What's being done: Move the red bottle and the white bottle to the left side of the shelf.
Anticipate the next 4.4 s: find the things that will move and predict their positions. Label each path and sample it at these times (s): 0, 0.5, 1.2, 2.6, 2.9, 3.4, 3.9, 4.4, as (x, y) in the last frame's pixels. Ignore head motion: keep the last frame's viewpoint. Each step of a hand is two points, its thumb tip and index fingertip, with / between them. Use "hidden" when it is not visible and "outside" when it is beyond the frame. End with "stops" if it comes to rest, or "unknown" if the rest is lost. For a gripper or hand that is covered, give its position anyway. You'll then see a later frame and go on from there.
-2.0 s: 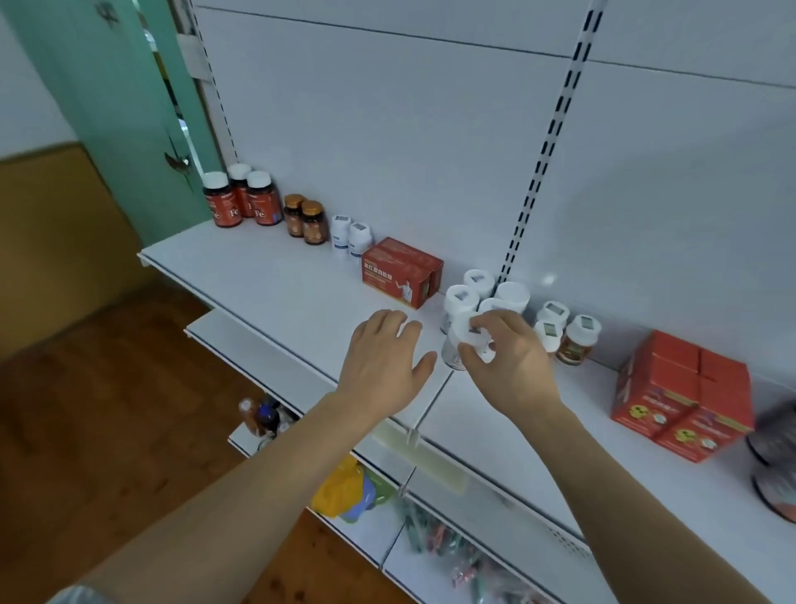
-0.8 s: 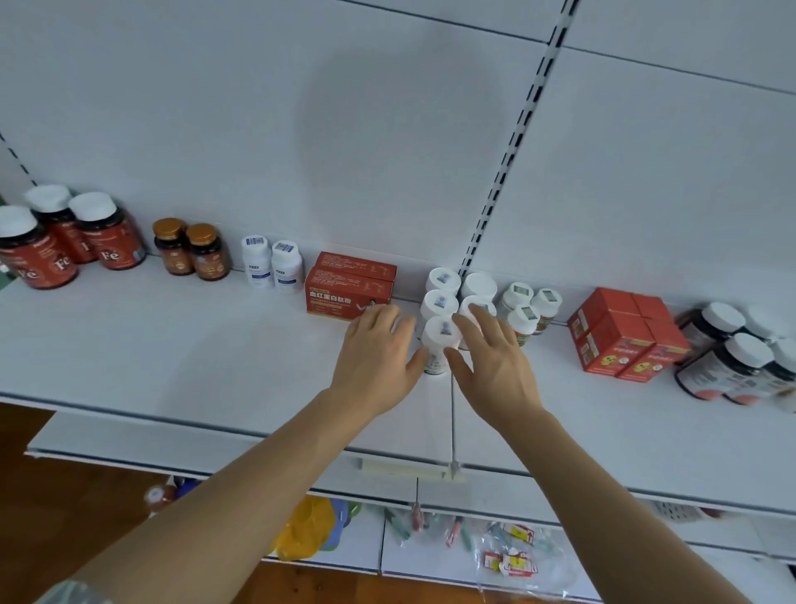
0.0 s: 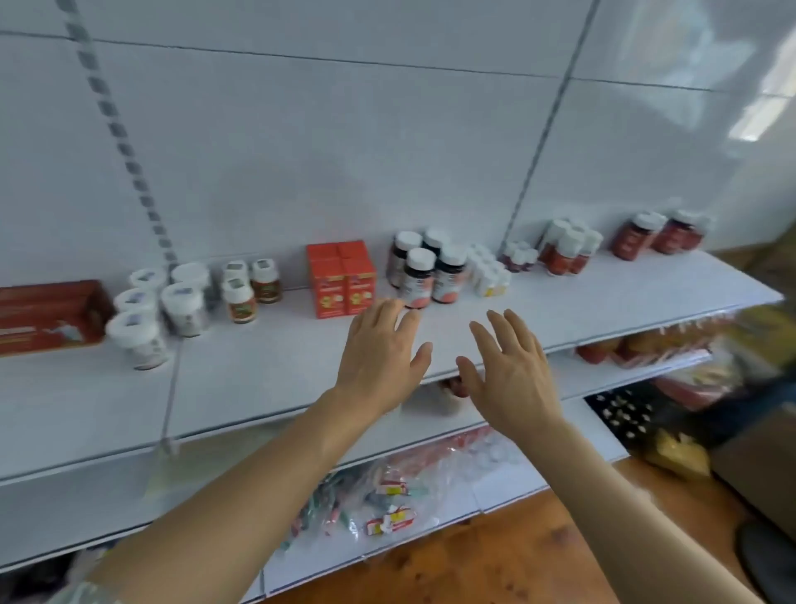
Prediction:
dark Fe bottle with red label: (633, 237) (633, 237) (633, 237) (649, 240) (674, 234) (660, 248) (602, 275) (579, 275)
white bottle with red label: (653, 228) (653, 228) (653, 228) (669, 231) (692, 229) (681, 241) (621, 263) (593, 264)
left hand: (425, 342)/(411, 313) (614, 314)/(602, 289) (718, 266)/(702, 251) (657, 231)/(648, 215) (684, 214)/(671, 203) (671, 230)/(658, 215) (613, 257)/(600, 238) (590, 260)/(576, 241)
right hand: (465, 361)/(481, 328) (646, 332)/(662, 308) (753, 282)/(760, 264) (668, 223)/(659, 215) (689, 213)/(678, 207) (677, 223)/(668, 218) (625, 254)/(615, 242) (601, 256)/(589, 245)

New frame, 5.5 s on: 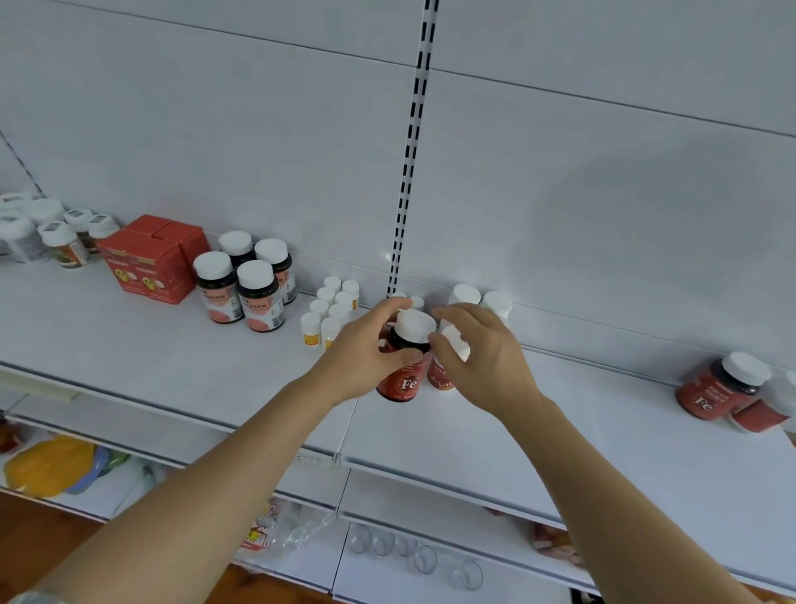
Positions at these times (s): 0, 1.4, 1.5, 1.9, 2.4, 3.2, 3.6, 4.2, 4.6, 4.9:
dark Fe bottle with red label: (404, 359) outside outside outside outside outside outside outside outside hidden
left hand: (421, 353)/(418, 303) outside outside outside outside outside outside outside outside outside
right hand: (438, 333)/(437, 314) outside outside outside outside outside outside outside outside outside

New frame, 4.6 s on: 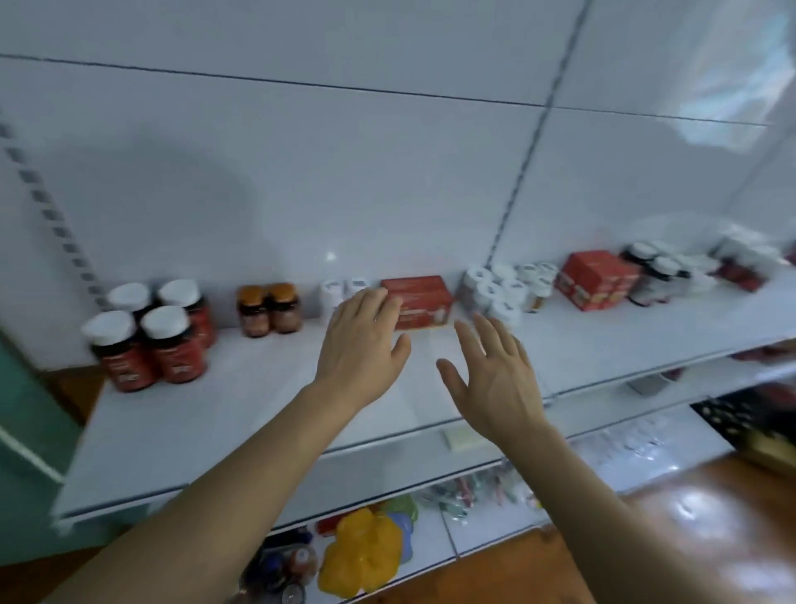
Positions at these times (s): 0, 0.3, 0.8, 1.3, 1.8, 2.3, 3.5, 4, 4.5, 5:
dark Fe bottle with red label: hidden outside outside outside outside outside outside outside outside (795, 283)
left hand: (403, 333)/(394, 301) (602, 350)/(589, 316) outside outside outside outside outside outside outside outside
right hand: (444, 361)/(464, 326) (645, 381)/(665, 347) outside outside outside outside outside outside outside outside

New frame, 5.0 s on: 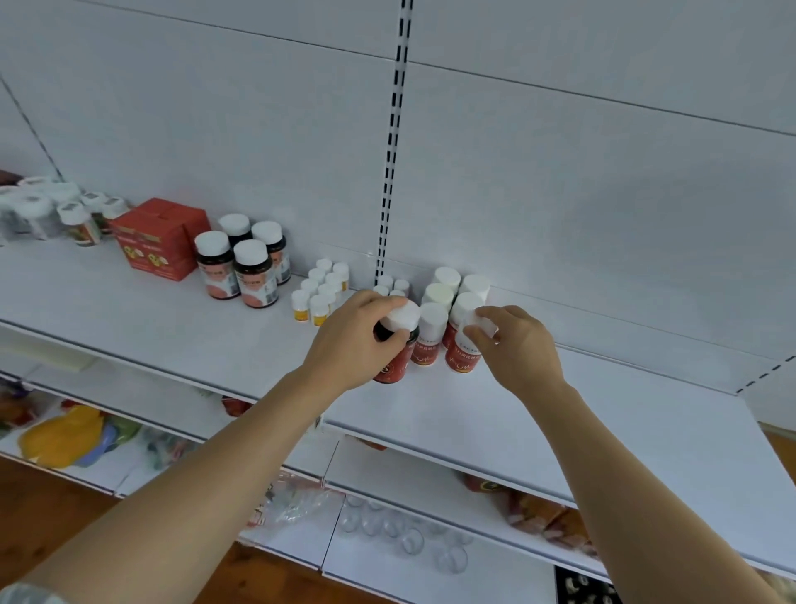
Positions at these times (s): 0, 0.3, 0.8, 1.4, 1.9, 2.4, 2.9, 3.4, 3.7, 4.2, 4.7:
dark Fe bottle with red label: (396, 344) (396, 337) (396, 334) (395, 335) (396, 333) (366, 322) (233, 314) (86, 287) (19, 246) outside outside
white bottle with red label: (466, 344) (459, 341) (455, 341) (452, 337) (452, 337) (419, 337) (376, 337) hidden hidden hidden hidden
left hand: (403, 330)/(404, 297) (403, 324)/(402, 293) (401, 319)/(403, 291) (402, 322)/(404, 292) (403, 319)/(403, 290) (367, 304)/(368, 272) (199, 272)/(216, 253) outside/(7, 240) outside outside outside
right hand: (471, 328)/(478, 313) (460, 330)/(468, 317) (460, 335)/(470, 321) (459, 333)/(469, 321) (464, 326)/(475, 312) (386, 318)/(386, 287) (201, 299)/(211, 275) (38, 272)/(51, 245) outside outside outside

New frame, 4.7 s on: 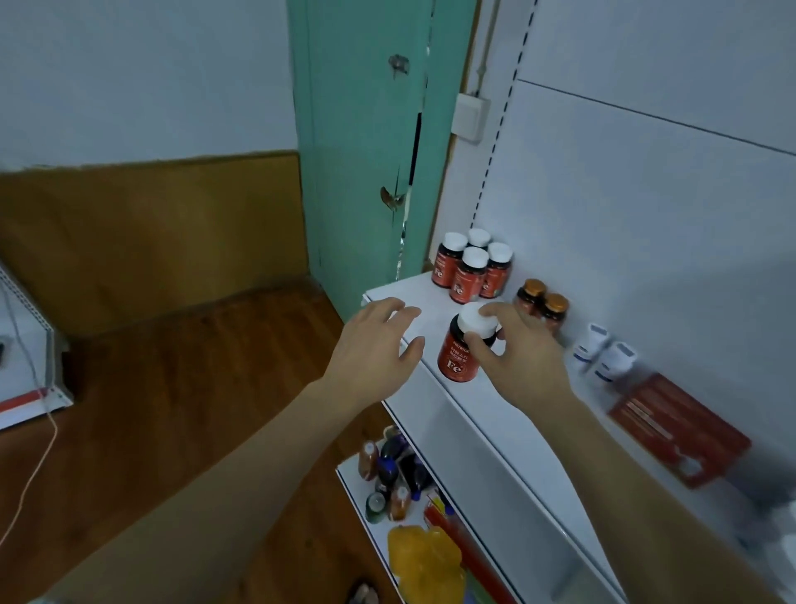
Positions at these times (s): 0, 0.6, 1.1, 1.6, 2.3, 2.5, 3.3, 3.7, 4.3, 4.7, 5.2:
dark Fe bottle with red label: (464, 345) (433, 275) (434, 278) (429, 273) (430, 272) (430, 272) (428, 268) stops
left hand: (420, 335)/(416, 306) (403, 251)/(406, 237) (411, 245)/(424, 232) (428, 234)/(455, 218) (462, 238)/(477, 230) (462, 238)/(478, 231) (440, 236)/(451, 228) (433, 251)/(447, 237) (433, 253)/(448, 241) (435, 254)/(457, 238) (435, 255)/(456, 239)
right hand: (471, 338)/(482, 316) (432, 259)/(442, 248) (426, 257)/(437, 249) (452, 256)/(482, 234) (456, 270)/(500, 240) (457, 270)/(498, 240) (461, 261)/(490, 237) (466, 267)/(486, 253) stops

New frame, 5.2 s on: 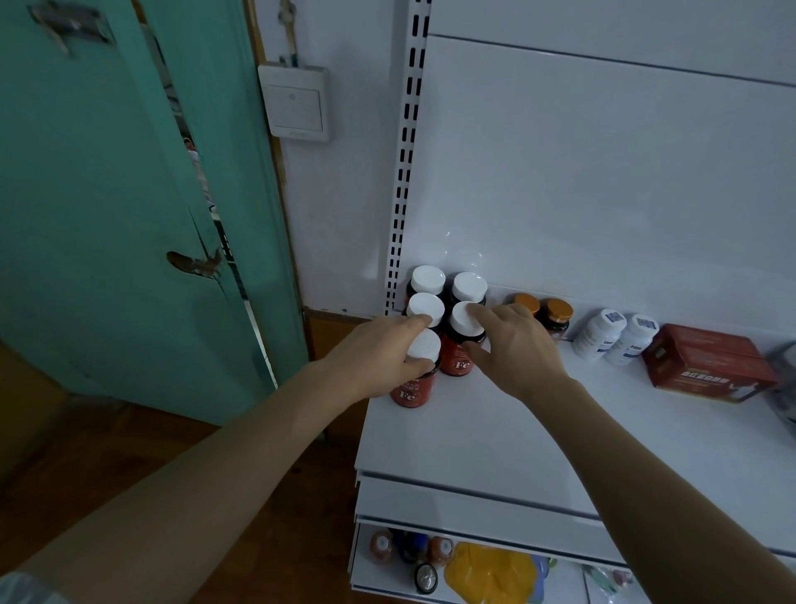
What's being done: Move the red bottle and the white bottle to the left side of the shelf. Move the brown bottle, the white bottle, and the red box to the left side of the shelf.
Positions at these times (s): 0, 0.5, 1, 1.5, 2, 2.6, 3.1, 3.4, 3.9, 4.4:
brown bottle with orange cap: (526, 304) (526, 304) (526, 304) (526, 304) (526, 304) (526, 304) (527, 322) (525, 321) (524, 322) (517, 314)
left hand: (434, 357)/(432, 312) (430, 362)/(426, 328) (434, 331)/(413, 293) (436, 329)/(423, 305) (429, 330)/(420, 293) (517, 318)/(511, 284) (527, 323)/(528, 302) (517, 314)/(524, 303) (527, 306)/(522, 293) (609, 326)/(608, 300)
right hand: (469, 343)/(473, 309) (467, 344)/(473, 309) (452, 318)/(447, 294) (440, 316)/(434, 303) (471, 319)/(475, 319) (569, 337)/(572, 323) (571, 334)/(566, 310) (570, 334)/(564, 311) (568, 331)/(565, 296) (654, 334)/(652, 311)

